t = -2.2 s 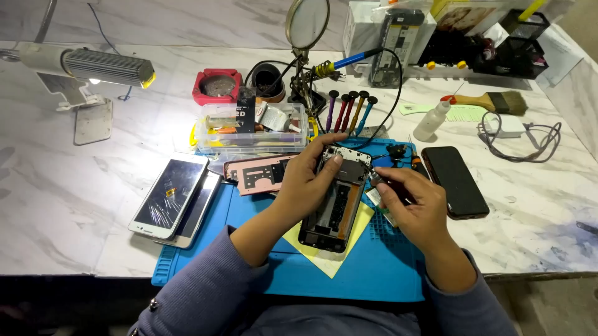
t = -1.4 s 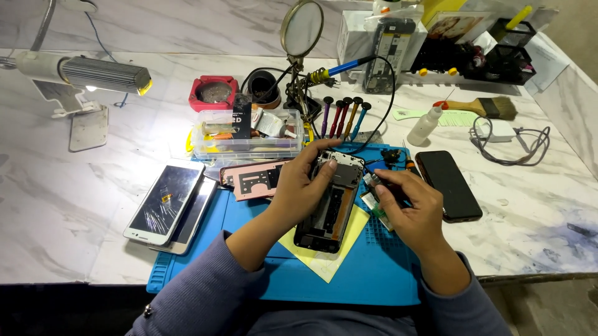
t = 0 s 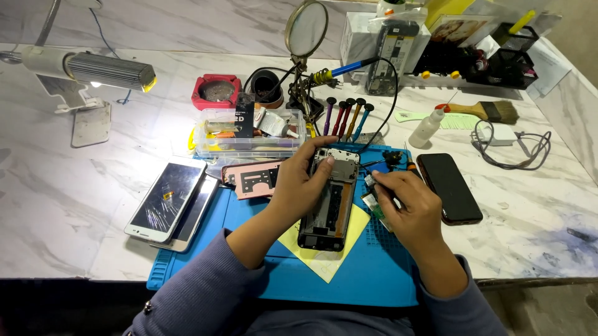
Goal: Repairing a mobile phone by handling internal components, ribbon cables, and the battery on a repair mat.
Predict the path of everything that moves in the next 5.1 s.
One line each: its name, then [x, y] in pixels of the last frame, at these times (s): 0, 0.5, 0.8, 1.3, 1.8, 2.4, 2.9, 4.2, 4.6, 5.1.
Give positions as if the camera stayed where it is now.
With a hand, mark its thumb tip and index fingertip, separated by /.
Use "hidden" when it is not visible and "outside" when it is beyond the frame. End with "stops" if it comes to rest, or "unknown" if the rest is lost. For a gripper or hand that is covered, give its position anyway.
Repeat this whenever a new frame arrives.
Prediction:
opened phone chassis: [329, 201] [324, 210] [319, 212] [317, 212] [318, 212] [328, 203] [330, 185] stops
silver precision screwdriver: [383, 188] [374, 193] [371, 195] [371, 196] [370, 196] [373, 197] [376, 198] stops
left hand: [329, 166]/[332, 149] [325, 171]/[338, 159] [339, 175]/[337, 164] [340, 172]/[332, 164] [340, 172]/[333, 163] [343, 176]/[339, 161] [346, 175]/[341, 160] [347, 175]/[336, 166] [347, 177]/[336, 167] [347, 179]/[340, 175]
right hand: [379, 181]/[373, 173] [368, 187]/[362, 186] [366, 189]/[358, 187] [366, 189]/[363, 189] [364, 191]/[360, 190] [372, 191]/[365, 190] [371, 194]/[365, 187] [370, 198]/[365, 189] stops

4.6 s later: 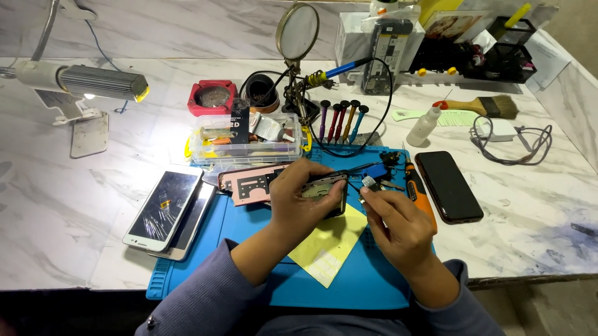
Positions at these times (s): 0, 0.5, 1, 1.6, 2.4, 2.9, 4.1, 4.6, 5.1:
opened phone chassis: [324, 192] [325, 190] [324, 192] [328, 189] [334, 184] [330, 184] [327, 183] [326, 184] [318, 168]
silver precision screwdriver: [371, 203] [372, 205] [372, 205] [371, 206] [374, 208] [374, 208] [373, 207] [371, 207] [352, 188]
left hand: [343, 180]/[332, 170] [343, 182]/[336, 178] [344, 181]/[332, 173] [343, 184]/[337, 181] [346, 181]/[336, 182] [343, 180]/[333, 179] [341, 178]/[332, 179] [341, 177]/[331, 179] [333, 151]/[321, 143]
right hand: [368, 201]/[363, 191] [369, 204]/[364, 192] [368, 205]/[363, 193] [370, 205]/[365, 194] [368, 209]/[373, 202] [367, 210]/[370, 198] [366, 208]/[368, 196] [366, 207]/[367, 196] [352, 186]/[344, 171]

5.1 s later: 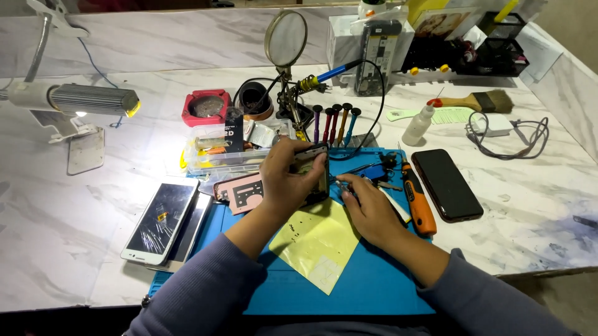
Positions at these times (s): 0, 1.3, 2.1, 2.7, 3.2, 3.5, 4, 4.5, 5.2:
opened phone chassis: [310, 172] [298, 168] [297, 167] [294, 165] [294, 161] stops
silver precision screwdriver: [347, 189] [386, 139] [357, 137] [357, 135] [339, 126] [326, 139] [328, 137] [329, 138] [337, 205]
left hand: [324, 153]/[312, 147] [296, 135]/[280, 131] [293, 138]/[279, 135] [292, 137]/[278, 129] [292, 136]/[263, 117] [292, 137]/[281, 125] [296, 139]/[286, 125] [289, 137]/[278, 126] [288, 138]/[277, 126]
right hand: [346, 188]/[339, 173] [384, 142]/[381, 136] [361, 142]/[355, 133] [359, 141]/[355, 131] [341, 128]/[333, 116] [327, 141]/[313, 137] [327, 137]/[313, 132] [329, 137]/[320, 130] [331, 213]/[327, 211]

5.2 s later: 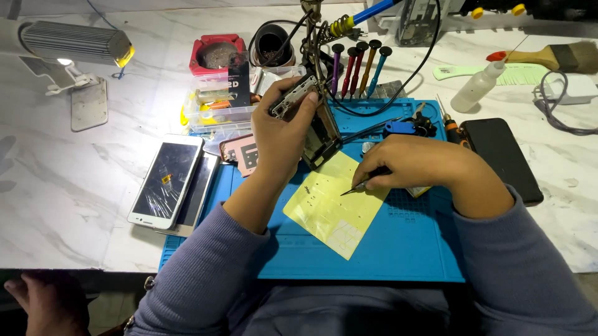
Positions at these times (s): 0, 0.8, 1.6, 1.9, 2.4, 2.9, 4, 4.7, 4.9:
opened phone chassis: [315, 125] [316, 127] [325, 135] [330, 149] [336, 157] [335, 162] stops
silver precision screwdriver: [368, 180] [366, 189] [380, 105] [377, 109] [376, 118] stops
left hand: [315, 96]/[303, 80] [319, 98]/[307, 84] [326, 101]/[314, 85] [329, 102]/[319, 89] [330, 112]/[331, 95] [331, 112]/[330, 102] stops
right hand: [360, 190]/[355, 186] [359, 197]/[351, 196] [375, 112]/[367, 96] [370, 113]/[362, 98] [371, 117]/[360, 106] [367, 124]/[355, 112] stops

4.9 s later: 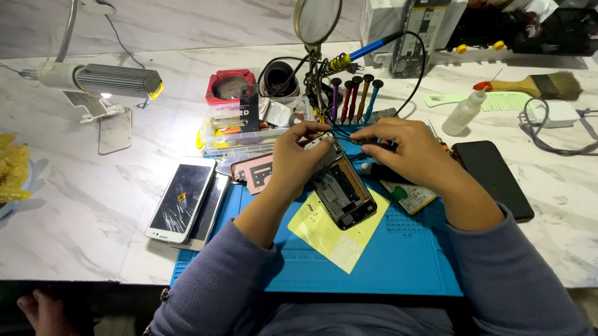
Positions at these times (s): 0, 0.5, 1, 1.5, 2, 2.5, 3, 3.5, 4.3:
opened phone chassis: [337, 182] [335, 184] [339, 187] [344, 186] [343, 187] [343, 188] [342, 187] [347, 192] [349, 194]
silver precision screwdriver: [376, 144] [375, 144] [379, 134] [409, 95] [402, 109] [374, 125] [372, 127] [392, 110] [389, 111]
left hand: [333, 140]/[330, 129] [332, 141]/[329, 130] [333, 143]/[332, 133] [337, 144]/[338, 134] [335, 143]/[335, 133] [335, 143]/[334, 133] [335, 143]/[334, 134] [340, 146]/[342, 137] [341, 146]/[346, 141]
right hand: [363, 145]/[355, 134] [363, 146]/[354, 136] [375, 143]/[364, 126] [413, 101]/[420, 92] [409, 99]/[408, 96] [359, 144]/[390, 90] [359, 144]/[385, 92] [373, 127]/[420, 73] [368, 125]/[407, 75]

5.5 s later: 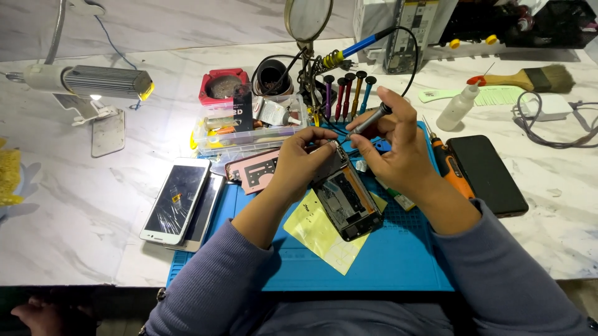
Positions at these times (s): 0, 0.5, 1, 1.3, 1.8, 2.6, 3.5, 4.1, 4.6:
silver precision screwdriver: [367, 122] [366, 125] [365, 124] [365, 125] [361, 132] [343, 148] [356, 137] [350, 139] [351, 141]
right hand: [356, 136]/[383, 90] [356, 138]/[379, 93] [356, 137]/[380, 93] [355, 137]/[379, 94] [353, 143]/[367, 108] [341, 153]/[334, 138] [350, 142]/[358, 113] [348, 145]/[351, 119] [344, 147]/[352, 122]

